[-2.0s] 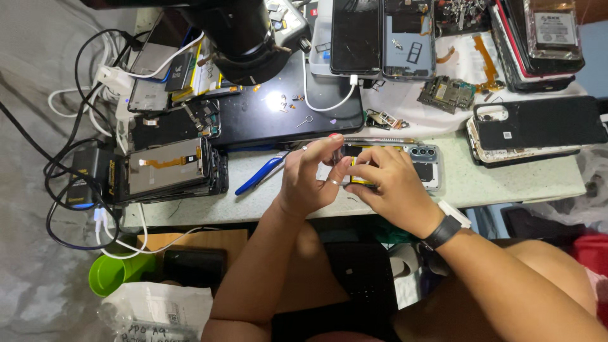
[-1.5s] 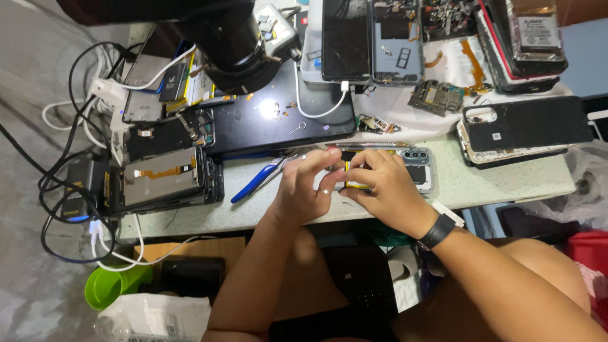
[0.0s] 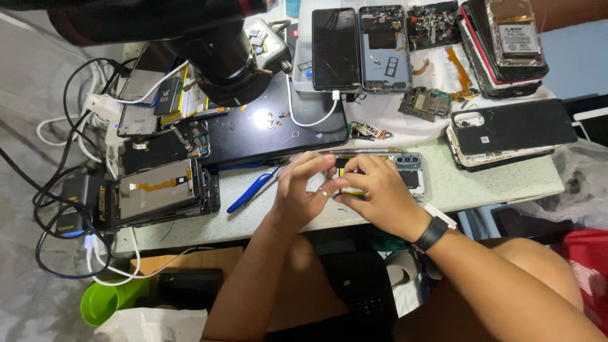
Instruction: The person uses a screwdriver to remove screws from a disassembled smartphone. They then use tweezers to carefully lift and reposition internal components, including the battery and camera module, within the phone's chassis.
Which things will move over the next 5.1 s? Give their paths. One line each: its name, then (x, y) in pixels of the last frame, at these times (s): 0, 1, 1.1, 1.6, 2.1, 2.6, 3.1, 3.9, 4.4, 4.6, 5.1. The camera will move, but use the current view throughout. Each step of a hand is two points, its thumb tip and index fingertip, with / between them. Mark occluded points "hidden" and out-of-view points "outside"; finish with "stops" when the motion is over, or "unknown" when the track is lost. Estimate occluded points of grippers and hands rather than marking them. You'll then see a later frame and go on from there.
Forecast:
precision screwdriver with red cap: (331, 171) (333, 166) (335, 168) (336, 168) (329, 164) (325, 165) (319, 166) (314, 170) (311, 166) stops
opened silver smartphone with yellow-edged battery: (376, 175) (376, 175) (376, 175) (376, 175) (376, 175) (376, 175) (376, 175) (376, 175) (376, 175) (380, 176) (364, 182)
left hand: (346, 180)/(331, 158) (334, 178)/(330, 158) (338, 176)/(331, 155) (341, 177)/(334, 156) (331, 175)/(323, 154) (336, 169)/(318, 151) (333, 172)/(310, 150) (330, 171)/(305, 157) (329, 168)/(303, 151) (327, 165)/(303, 148) (321, 167)/(289, 155)
right hand: (338, 202)/(338, 187) (338, 199)/(339, 186) (338, 197)/(339, 185) (340, 194)/(341, 186) (338, 194)/(340, 185) (339, 194)/(337, 184) (334, 193)/(338, 185) (455, 18)/(457, 20) (410, 185)/(418, 153) (402, 197)/(409, 150) (388, 205)/(396, 147)

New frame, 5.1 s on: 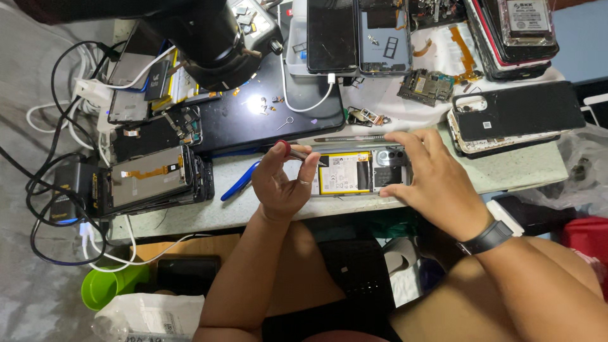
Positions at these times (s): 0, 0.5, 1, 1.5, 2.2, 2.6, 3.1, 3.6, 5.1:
precision screwdriver with red cap: (298, 155) (360, 130) (361, 128) (363, 133) (373, 138) (374, 137) (370, 141) (375, 136) (376, 129)
left hand: (314, 157)/(279, 144) (358, 145)/(361, 119) (366, 140)/(354, 109) (368, 145)/(361, 116) (370, 148)/(377, 120) (369, 147)/(377, 120) (380, 149)/(379, 121) (372, 145)/(384, 118) (371, 144)/(380, 113)
right hand: (383, 195)/(390, 136) (377, 198)/(383, 148) (376, 198)/(381, 155) (374, 200)/(379, 156) (377, 194)/(378, 156) (371, 165)/(379, 150) (370, 161)/(372, 152) stops

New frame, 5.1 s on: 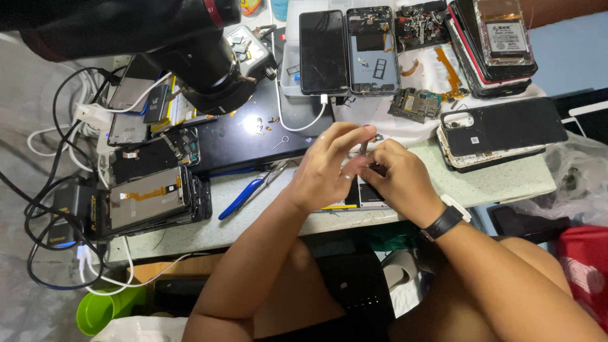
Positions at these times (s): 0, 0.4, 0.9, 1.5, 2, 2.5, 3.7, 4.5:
precision screwdriver with red cap: (365, 145) (361, 153) (347, 143) (336, 139) (333, 136) (328, 137) (351, 144) (372, 151)
left hand: (361, 159)/(367, 130) (368, 163)/(369, 134) (360, 156)/(343, 125) (355, 151)/(324, 121) (351, 148)/(318, 121) (344, 141)/(315, 124) (360, 159)/(346, 126) (375, 162)/(373, 136)
right hand: (360, 172)/(367, 165) (360, 174)/(364, 164) (366, 172)/(363, 164) (363, 169)/(364, 166) (363, 167)/(363, 162) (449, 28)/(450, 33) (395, 167)/(395, 154) (376, 193)/(379, 160)

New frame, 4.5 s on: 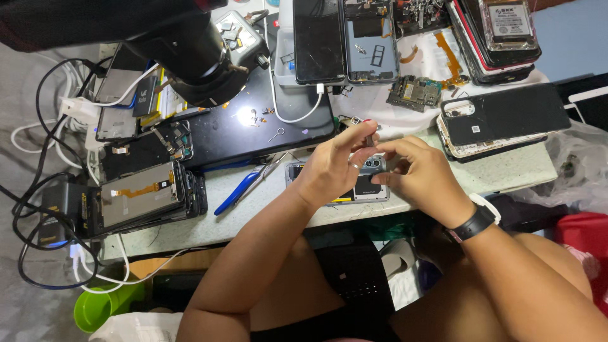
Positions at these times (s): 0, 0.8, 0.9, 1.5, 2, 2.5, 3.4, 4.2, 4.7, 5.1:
precision screwdriver with red cap: (369, 140) (380, 131) (383, 130) (378, 130) (378, 136) (378, 136) (383, 131) (382, 138) (386, 144) (384, 145)
left hand: (372, 151)/(370, 124) (375, 144)/(381, 115) (376, 142)/(388, 117) (373, 140)/(379, 118) (373, 144)/(377, 127) (371, 147)/(382, 125) (384, 149)/(385, 121) (390, 149)/(391, 124) (382, 153)/(398, 131) (394, 158)/(390, 129)
right hand: (373, 183)/(376, 149) (379, 174)/(380, 159) (378, 175)/(379, 161) (379, 176)/(379, 159) (377, 177)/(379, 157) (379, 177)/(380, 158) (378, 169)/(379, 154) stops

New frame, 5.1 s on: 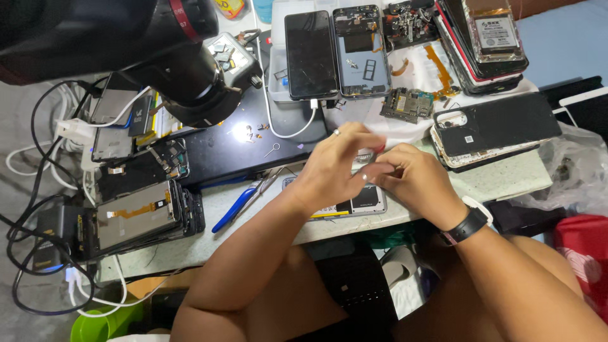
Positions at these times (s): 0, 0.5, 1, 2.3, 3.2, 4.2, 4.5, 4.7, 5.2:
precision screwdriver with red cap: (374, 157) (371, 152) (371, 153) (366, 145) (370, 148) (363, 142) (363, 145) (365, 144) (375, 152)
left hand: (385, 169)/(379, 141) (382, 163)/(376, 139) (381, 165)/(377, 139) (373, 157)/(366, 124) (377, 160)/(373, 128) (370, 156)/(357, 121) (374, 158)/(357, 124) (376, 159)/(364, 124) (377, 165)/(382, 135)
right hand: (371, 179)/(371, 167) (371, 179)/(373, 167) (370, 180)/(372, 169) (371, 184)/(372, 166) (372, 187)/(373, 168) (372, 188)/(371, 167) (377, 174)/(377, 169) (386, 171)/(387, 172) (381, 175)/(383, 168)

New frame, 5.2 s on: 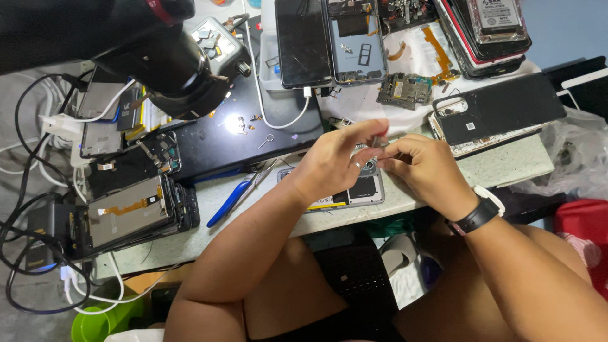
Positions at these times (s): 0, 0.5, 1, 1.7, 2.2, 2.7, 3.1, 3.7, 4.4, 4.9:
left hand: (377, 154)/(382, 122) (386, 144)/(374, 116) (392, 152)/(386, 127) (383, 149)/(389, 116) (383, 152)/(391, 119) (380, 149)/(374, 114) (380, 150)/(375, 118) (381, 150)/(375, 118) (386, 153)/(384, 115) (379, 146)/(368, 107)

